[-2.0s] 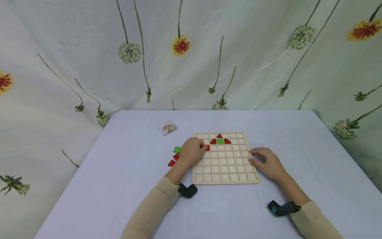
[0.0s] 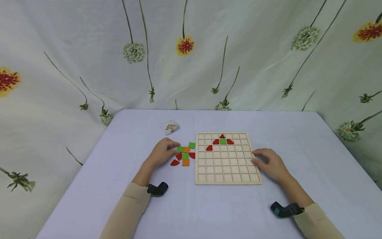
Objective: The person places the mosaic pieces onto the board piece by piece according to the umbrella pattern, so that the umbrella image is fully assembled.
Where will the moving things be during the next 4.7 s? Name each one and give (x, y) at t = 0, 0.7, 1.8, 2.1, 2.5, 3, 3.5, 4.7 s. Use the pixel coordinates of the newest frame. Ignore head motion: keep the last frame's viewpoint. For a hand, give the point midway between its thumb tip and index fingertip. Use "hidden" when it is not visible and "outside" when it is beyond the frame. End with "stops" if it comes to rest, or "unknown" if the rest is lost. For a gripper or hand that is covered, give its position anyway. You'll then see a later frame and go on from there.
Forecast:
green square tile: (180, 149) (180, 149) (201, 144) (207, 143) (213, 144) (217, 147) stops
left hand: (172, 148) (171, 147) (192, 141) (197, 142) (204, 142) (208, 145) stops

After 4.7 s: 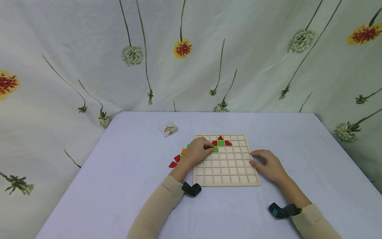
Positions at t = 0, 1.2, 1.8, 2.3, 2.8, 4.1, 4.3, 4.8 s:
orange square tile: (184, 151) (184, 151) (185, 152) (184, 151) (188, 150) (216, 148) (220, 149) (222, 149)
left hand: (206, 148) (177, 149) (176, 151) (175, 151) (179, 149) (207, 146) (212, 146) (215, 146)

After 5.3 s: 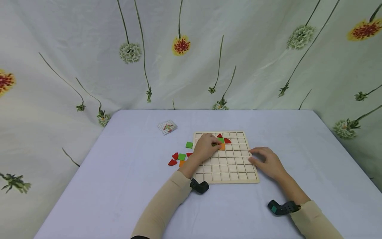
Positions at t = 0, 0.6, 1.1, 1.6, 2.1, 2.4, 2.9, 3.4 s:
green square tile: (189, 145) (189, 145) (189, 145) (189, 145) (189, 145) (189, 145) (190, 146) (199, 142)
left hand: (214, 145) (212, 145) (199, 143) (185, 142) (181, 143) (181, 143) (181, 142) (191, 140)

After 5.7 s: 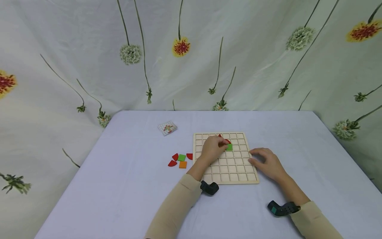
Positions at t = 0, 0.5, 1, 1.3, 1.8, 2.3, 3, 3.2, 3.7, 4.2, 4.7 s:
red quarter-circle tile: (190, 156) (190, 156) (190, 156) (190, 156) (190, 156) (190, 156) (190, 156) (190, 156) (191, 153) (206, 149) (223, 149)
left hand: (221, 145) (220, 145) (220, 146) (219, 144) (204, 145) (189, 147) (184, 155) (184, 156) (184, 153) (200, 148) (215, 147)

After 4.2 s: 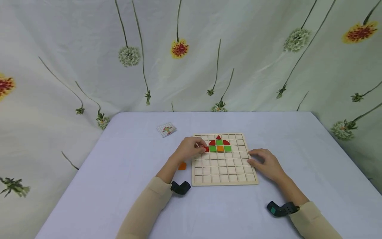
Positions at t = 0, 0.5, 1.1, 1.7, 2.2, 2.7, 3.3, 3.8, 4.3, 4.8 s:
red quarter-circle tile: (205, 150) (222, 150) (234, 147) (239, 147) (236, 147) stops
left hand: (199, 149) (214, 147) (226, 146) (230, 145) (229, 144) (228, 145) (227, 145) (214, 145) (200, 149) (186, 151)

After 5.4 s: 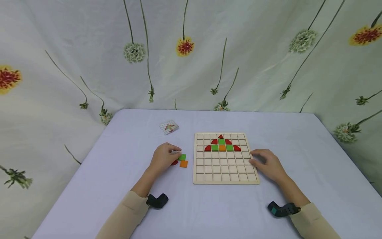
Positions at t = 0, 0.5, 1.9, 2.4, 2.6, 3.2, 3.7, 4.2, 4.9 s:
green square tile: (183, 157) (183, 157) (202, 154) (212, 154) (217, 154) (223, 154) stops
left hand: (174, 153) (174, 156) (194, 151) (205, 151) (210, 150) (216, 151) (216, 153) (215, 153) (194, 152)

